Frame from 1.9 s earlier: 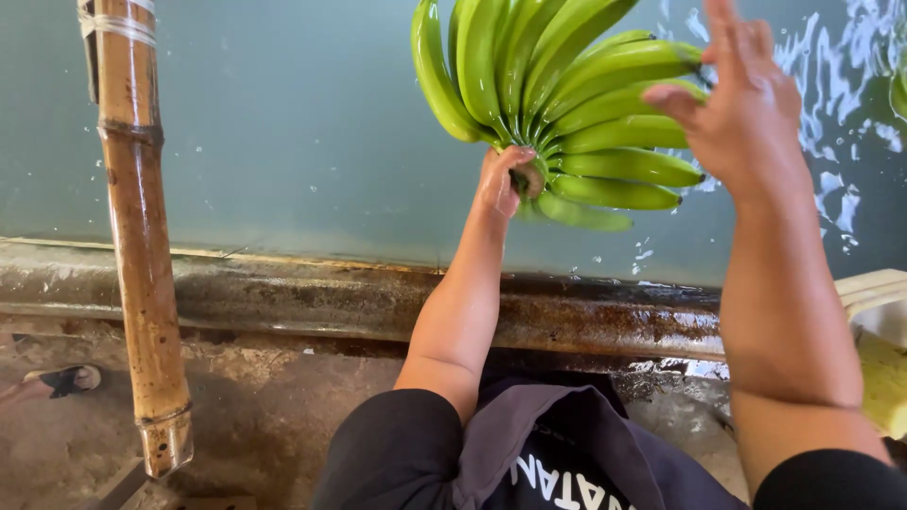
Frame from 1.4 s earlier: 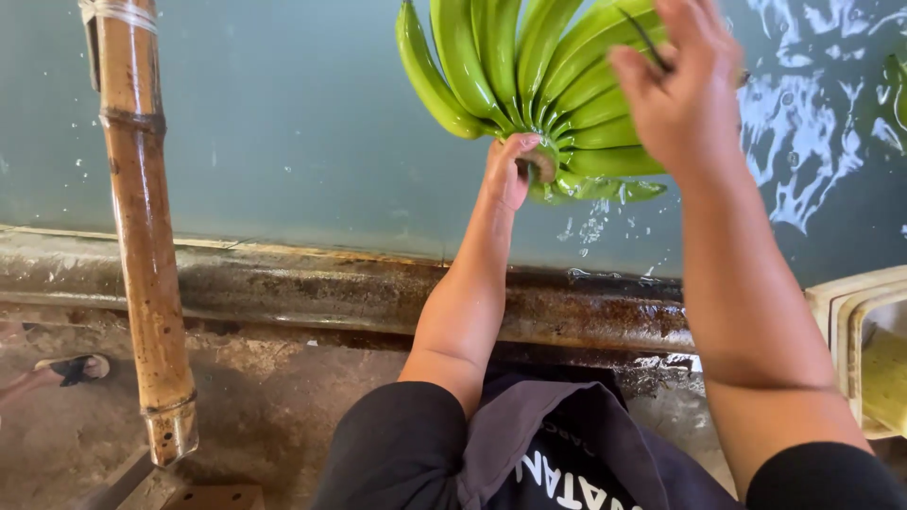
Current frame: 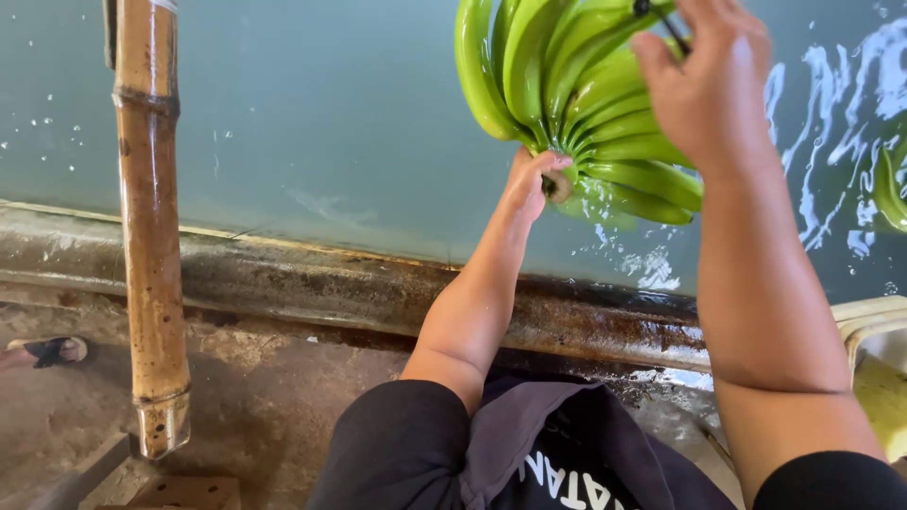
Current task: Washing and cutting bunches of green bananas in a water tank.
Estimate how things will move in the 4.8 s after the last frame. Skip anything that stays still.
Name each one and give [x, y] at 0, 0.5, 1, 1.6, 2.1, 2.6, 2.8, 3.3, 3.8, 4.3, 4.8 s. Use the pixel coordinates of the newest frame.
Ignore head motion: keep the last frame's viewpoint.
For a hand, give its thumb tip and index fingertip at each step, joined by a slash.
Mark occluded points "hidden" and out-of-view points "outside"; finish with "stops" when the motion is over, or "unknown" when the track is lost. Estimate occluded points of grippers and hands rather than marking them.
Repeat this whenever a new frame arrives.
curved black-handled knife: [666, 24] [530, 43] [726, 94] [695, 39] [776, 133] [756, 215] [737, 216] [650, 186] [580, 162] [613, 161] [703, 187]
large green banana bunch: [574, 99] [593, 106] [579, 109] [582, 120] [583, 104] [567, 97] [567, 98] [565, 87] [560, 84] [568, 73] [567, 108]
left hand: [560, 156]/[558, 144] [568, 158]/[567, 139] [521, 120]/[547, 119] [504, 115]/[540, 111] [501, 123]/[529, 118] [487, 110]/[516, 99] [491, 111]/[518, 100] [509, 101]/[530, 122] [502, 98]/[519, 122] [517, 116]/[522, 118] [526, 139]/[524, 130]
right hand: [645, 41]/outside [508, 79]/[492, 24] [683, 92]/[701, 46] [642, 43]/[668, 14] [726, 133]/[761, 85] [719, 202]/[731, 177] [719, 199]/[732, 169] [575, 163]/[557, 129] [560, 151]/[534, 119] [549, 143]/[542, 131] [705, 116]/[679, 124]

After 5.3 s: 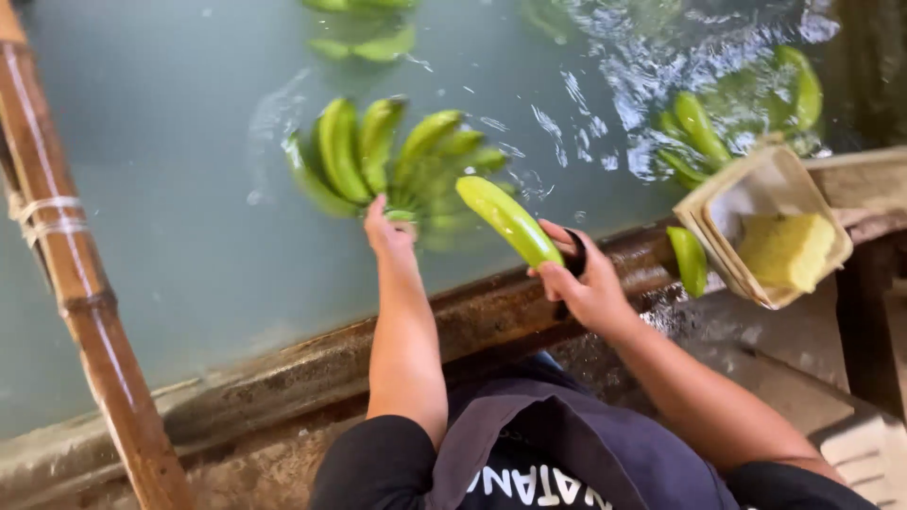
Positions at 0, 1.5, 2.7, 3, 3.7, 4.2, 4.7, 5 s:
curved black-handled knife: [574, 262] hidden [602, 246] stops
large green banana bunch: [397, 167] [131, 272] stops
single green banana: [510, 222] [689, 258] [714, 253] stops
green banana bunch: [361, 25] [401, 58] [439, 130] [457, 134] [477, 134] [477, 145] [444, 162] [376, 182]
left hand: [382, 199]/[382, 203] [422, 124]/[418, 107] [418, 140]/[397, 131] [430, 149]/[429, 147] [503, 142]/[480, 150] [429, 129]/[439, 152] [375, 166]/[401, 154] [328, 206]/[352, 177]
right hand: [545, 266]/[544, 227] [708, 303]/[735, 281] [601, 246]/[598, 237] [603, 248]/[600, 240] [601, 246]/[599, 237] stops

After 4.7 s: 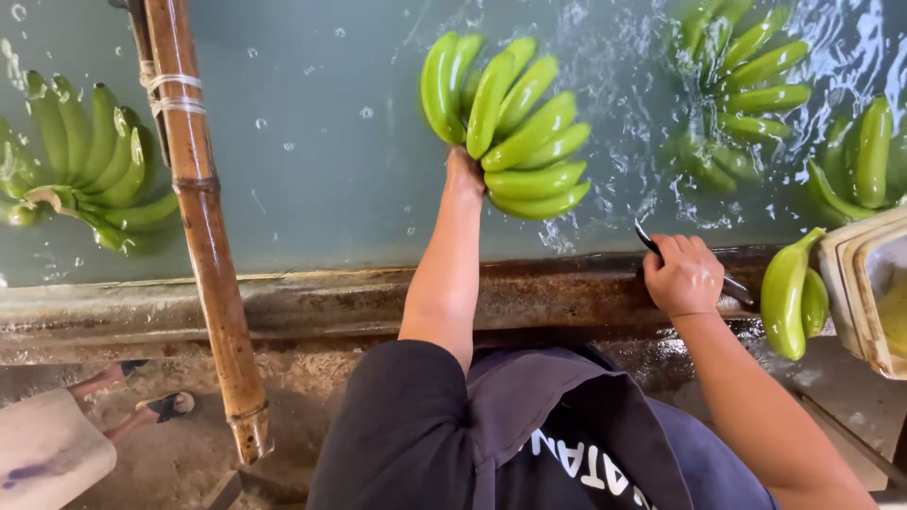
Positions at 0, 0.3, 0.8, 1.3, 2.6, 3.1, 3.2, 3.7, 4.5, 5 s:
green banana bunch: [507, 127] [436, 138] [59, 110] stops
green banana bunch: [737, 92] [737, 92] [737, 92] [737, 92] [610, 91] [582, 111] [570, 112] [517, 130] [246, 169] [75, 112]
wide green banana bunch: hidden hidden [440, 13] [440, 13] [440, 13] [440, 13] [440, 13] [440, 13] [440, 13] outside
left hand: [435, 118]/[465, 111] [381, 151]/[411, 126] [344, 81]/[329, 68] [675, 100]/[631, 117] [587, 112]/[574, 95] [562, 148]/[574, 133] [574, 178]/[575, 171] [524, 151]/[521, 156] [346, 130]/[294, 153] [415, 18]/outside

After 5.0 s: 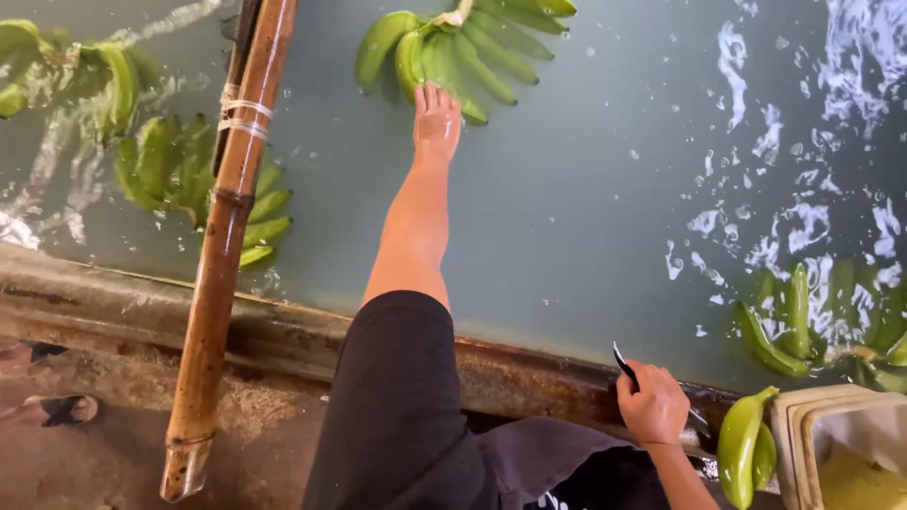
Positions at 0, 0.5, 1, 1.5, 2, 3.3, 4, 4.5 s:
curved black-handled knife: [629, 373] [628, 371] [625, 373] [625, 371] [638, 370] [643, 359] [531, 254] [508, 231]
wide green banana bunch: [456, 50] [461, 89] [462, 133] [468, 175] [513, 192] [503, 202] [490, 207] [506, 196]
left hand: [449, 115]/[447, 95] [564, 132]/[541, 126] [496, 190]/[469, 159] [511, 197]/[483, 186] [455, 177]/[476, 193] [462, 198]/[490, 189] [453, 210]/[474, 210] [478, 200]/[490, 210]
right hand: [628, 372]/[630, 365] [627, 371]/[628, 363] [624, 371]/[625, 364] [624, 371]/[625, 366] [638, 370]/[638, 363] [642, 357]/[640, 350] [540, 269]/[528, 241] [523, 248]/[511, 226]

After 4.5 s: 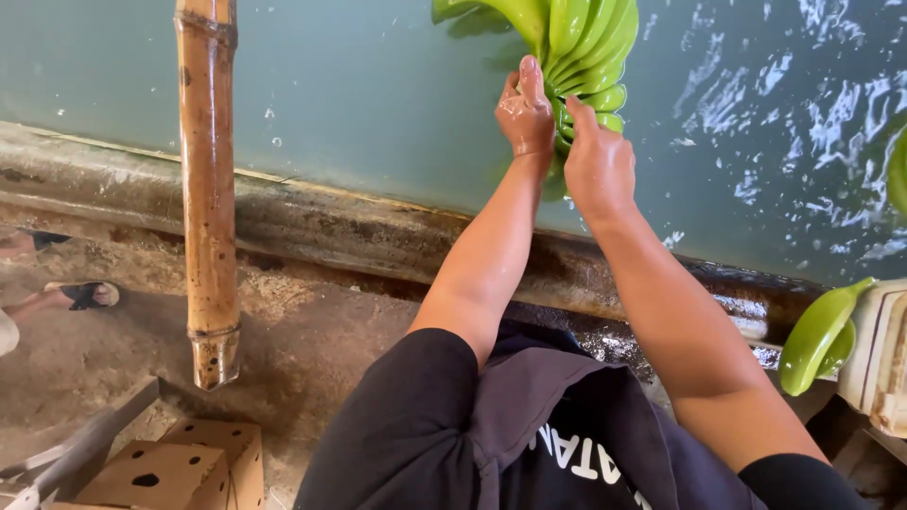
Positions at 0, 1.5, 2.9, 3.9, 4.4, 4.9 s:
curved black-handled knife: [567, 105] [661, 126] [747, 374] [748, 369] [767, 340] [701, 138]
wide green banana bunch: [564, 57] [587, 108] [578, 50] [551, 51] [532, 93] [542, 80]
single green banana: hidden [628, 84] [767, 323] [771, 316] [785, 313] [785, 313]
left hand: [528, 59]/[538, 75] [535, 68]/[546, 80] [532, 27]/[544, 31] [546, 89]/[559, 57] [510, 105]/[495, 145] [517, 107]/[517, 114]
right hand: [582, 130]/[572, 99] [635, 118]/[634, 97] [713, 351]/[756, 359] [727, 346]/[767, 359] [747, 314]/[769, 320] [683, 115]/[685, 73]

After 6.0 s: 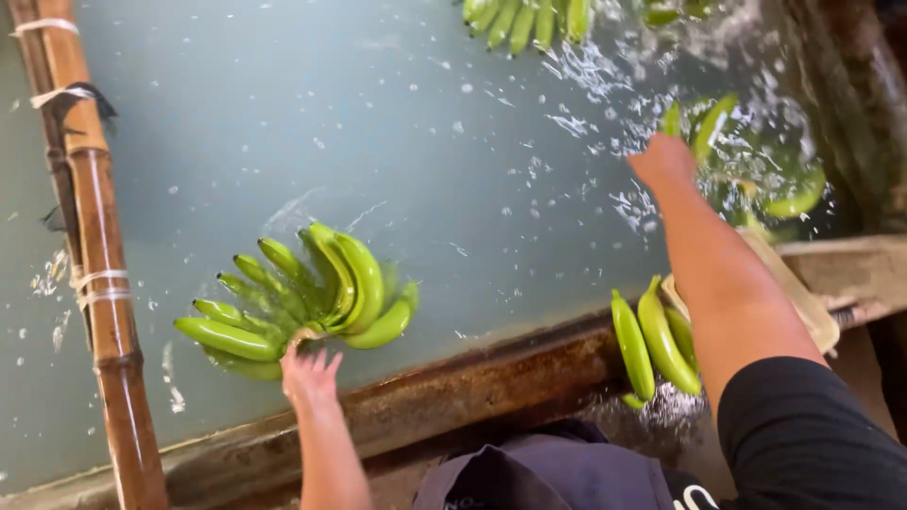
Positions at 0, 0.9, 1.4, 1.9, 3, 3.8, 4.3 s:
curved black-handled knife: hidden hidden hidden hidden [538, 316] [518, 377] [514, 379]
wide green banana bunch: [300, 300] [177, 399] stops
green banana bunch: [744, 159] [718, 160] [669, 150] [626, 141] [472, 278] [430, 302] [441, 286]
left hand: [294, 346]/[297, 348] [349, 396]/[343, 392] [349, 413]/[346, 412] [350, 407]/[352, 410] [361, 406]/[363, 394] [429, 337]/[436, 316] [389, 275]/[407, 275]
right hand: [624, 162]/[647, 152] [672, 160]/[694, 125] unknown

